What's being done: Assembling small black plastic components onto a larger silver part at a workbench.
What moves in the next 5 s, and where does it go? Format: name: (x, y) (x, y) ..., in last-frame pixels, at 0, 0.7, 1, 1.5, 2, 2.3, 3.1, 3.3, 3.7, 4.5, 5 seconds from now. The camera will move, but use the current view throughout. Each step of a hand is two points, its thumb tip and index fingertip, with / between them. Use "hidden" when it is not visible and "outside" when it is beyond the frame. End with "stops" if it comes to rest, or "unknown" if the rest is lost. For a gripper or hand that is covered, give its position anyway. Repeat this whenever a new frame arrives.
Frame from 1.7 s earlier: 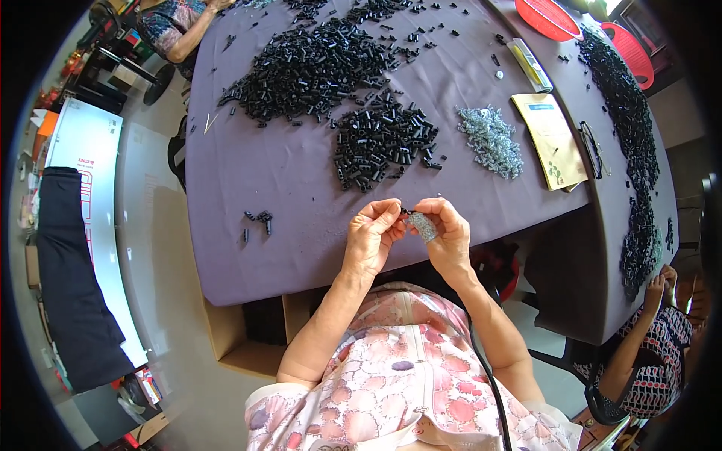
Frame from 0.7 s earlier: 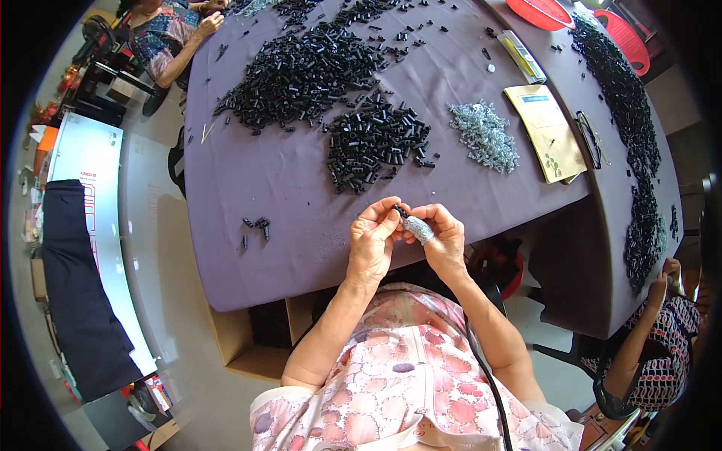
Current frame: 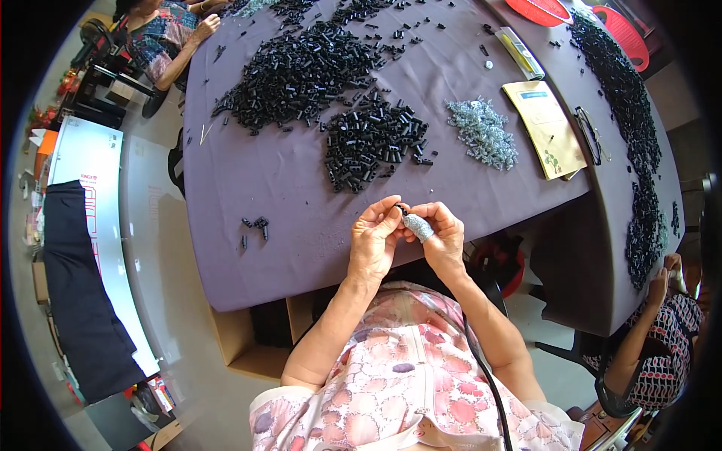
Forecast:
small black plastic tube assembly: (402, 210) (399, 213) (402, 220) (404, 220) (412, 218) (400, 221) (265, 238) hidden hidden hidden hidden
small black plastic cap: hidden hidden hidden hidden hidden hidden hidden hidden hidden (372, 203) (394, 216)
left hand: (394, 210)/(396, 197) (394, 210)/(393, 196) (395, 217)/(389, 198) (397, 215)/(392, 202) (399, 221)/(394, 202) (392, 215)/(386, 203) (275, 235)/(261, 232) (281, 220)/(254, 213) (280, 211)/(272, 208) (375, 206)/(377, 196) (389, 217)/(391, 210)
right hand: (409, 219)/(409, 213) (403, 223)/(413, 213) (392, 241)/(394, 210) (397, 232)/(397, 210) (401, 228)/(405, 214) (403, 226)/(403, 203) (476, 136)/(473, 130) (480, 141)/(473, 132) (458, 186)/(456, 171) (428, 209)/(421, 195) (417, 223)/(403, 211)

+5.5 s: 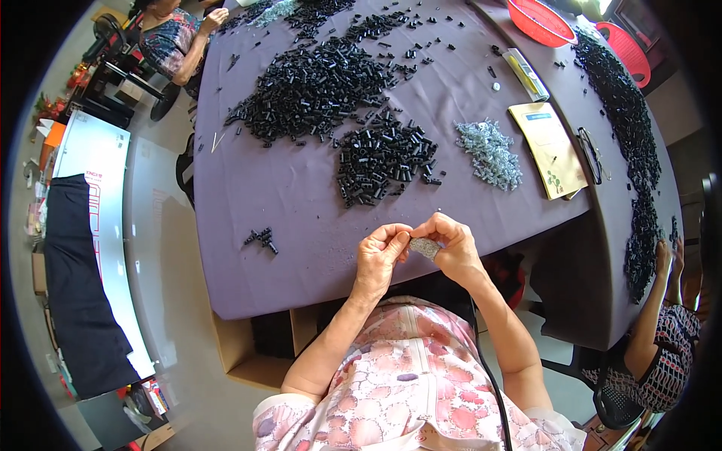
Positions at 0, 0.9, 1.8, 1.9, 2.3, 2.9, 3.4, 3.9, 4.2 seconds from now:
small black plastic cap: (410, 236) (383, 225) (365, 229) (366, 228) (380, 225) (393, 224) stops
small black plastic tube: hidden hidden hidden hidden (397, 217) (401, 229) (402, 232) (404, 233) (400, 238)
left hand: (404, 232)/(409, 229) (374, 222)/(380, 214) (355, 227)/(361, 217) (355, 227)/(362, 218) (371, 225)/(375, 215) (389, 229)/(392, 216) stops
right hand: (416, 244)/(416, 237) (405, 231)/(396, 215) (375, 215)/(369, 204) (375, 214)/(369, 201) (398, 227)/(397, 214) (407, 238)/(405, 227) (408, 239)/(407, 231) (408, 243)/(415, 238) (402, 249)/(413, 239)

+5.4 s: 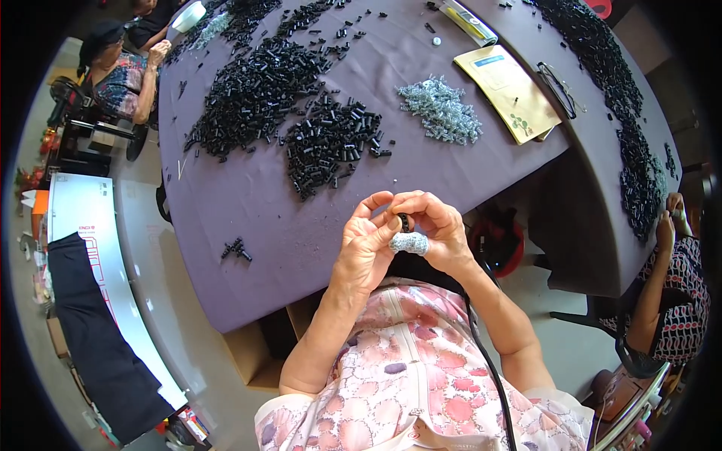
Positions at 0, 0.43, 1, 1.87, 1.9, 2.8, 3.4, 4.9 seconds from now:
small black plastic cap: (402, 216) (411, 213) (378, 226) hidden hidden hidden hidden hidden
small black plastic tube: (405, 225) (414, 221) (382, 235) hidden hidden hidden hidden hidden
left hand: (393, 220)/(388, 192) (402, 218)/(398, 191) (369, 228)/(362, 209) (250, 251)/(245, 247) (251, 250)/(245, 247) (305, 234)/(302, 231) (408, 184)/(410, 183) (356, 176)/(349, 164)
right hand: (390, 242)/(393, 214) (403, 239)/(405, 208) (378, 245)/(375, 216) (451, 149)/(434, 137) (452, 148)/(436, 137) (430, 162)/(420, 152) (416, 184)/(419, 174) (427, 178)/(434, 178)

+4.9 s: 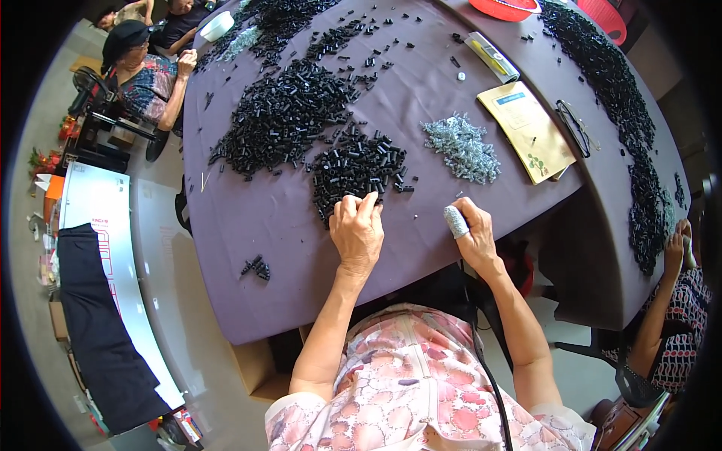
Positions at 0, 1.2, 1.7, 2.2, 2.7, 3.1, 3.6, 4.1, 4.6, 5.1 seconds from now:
small black plastic cap: (378, 203) (403, 231) (406, 237) (402, 237) (363, 233) (352, 240) (355, 236) (359, 234) (360, 234) (368, 232)
left hand: (380, 208)/(374, 196) (400, 232)/(399, 228) (402, 234)/(405, 233) (396, 234)/(400, 229) (352, 231)/(362, 228) (341, 237)/(351, 233) (346, 235)/(354, 230) (349, 232)/(357, 228) (349, 232)/(357, 229) (356, 228)/(367, 226)
right hand: (447, 215)/(454, 215) (429, 242)/(415, 229) (419, 242)/(416, 238) (406, 241)/(409, 240) (408, 212)/(403, 198) (375, 213)/(363, 198) (405, 218)/(390, 206) (383, 209)/(372, 201) (378, 208)/(377, 203) (402, 229)/(383, 215)

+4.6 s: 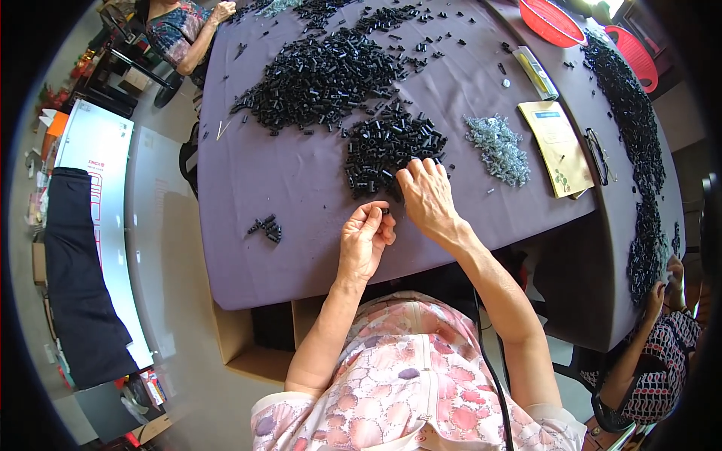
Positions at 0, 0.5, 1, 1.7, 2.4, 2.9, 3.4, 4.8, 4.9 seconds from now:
small black plastic cap: (386, 211) (395, 209) (433, 217) (433, 212) (434, 208) (438, 220) (446, 229) (330, 237) hidden
small black plastic tube: hidden (411, 202) (440, 220) (439, 218) (441, 214) (442, 230) (448, 238) hidden hidden
left hand: (375, 207)/(383, 205) (384, 203)/(395, 204) (428, 208)/(435, 212) (429, 212)/(437, 200) (437, 214)/(440, 199) (438, 224)/(435, 202) (439, 231)/(435, 212) (332, 240)/(326, 234) (308, 239)/(302, 235)
right hand: (406, 188)/(407, 183) (429, 213)/(416, 195) (445, 221)/(443, 216) (447, 221)/(445, 217) (448, 220)/(449, 218) (437, 245)/(447, 209) (435, 250)/(438, 225) (503, 197)/(500, 191) (503, 197)/(500, 189)

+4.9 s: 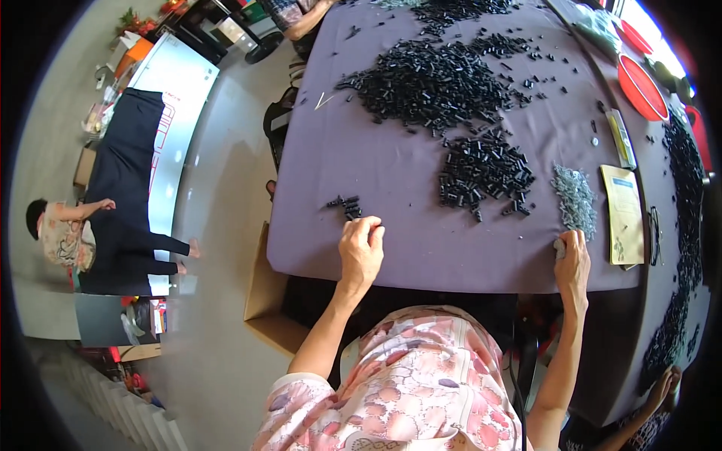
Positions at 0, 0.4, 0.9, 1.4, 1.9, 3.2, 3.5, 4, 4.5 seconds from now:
small black plastic cap: hidden hidden (473, 217) (482, 226) (493, 244) (471, 232) (472, 230) (490, 236) (503, 238)
left hand: (381, 229)/(378, 223) (371, 208)/(363, 194) (456, 219)/(466, 215) (479, 231)/(480, 223) (491, 243)/(495, 233) (463, 228)/(468, 221) (464, 227)/(468, 220) (482, 232)/(485, 225) (496, 236)/(501, 229)
right hand: (564, 246)/(564, 238) (558, 252)/(560, 240) (559, 257)/(562, 244) (554, 258)/(556, 243) (499, 268)/(505, 252) (480, 208)/(478, 199) (487, 206)/(480, 191) (500, 248)/(504, 237) (506, 254)/(511, 243)

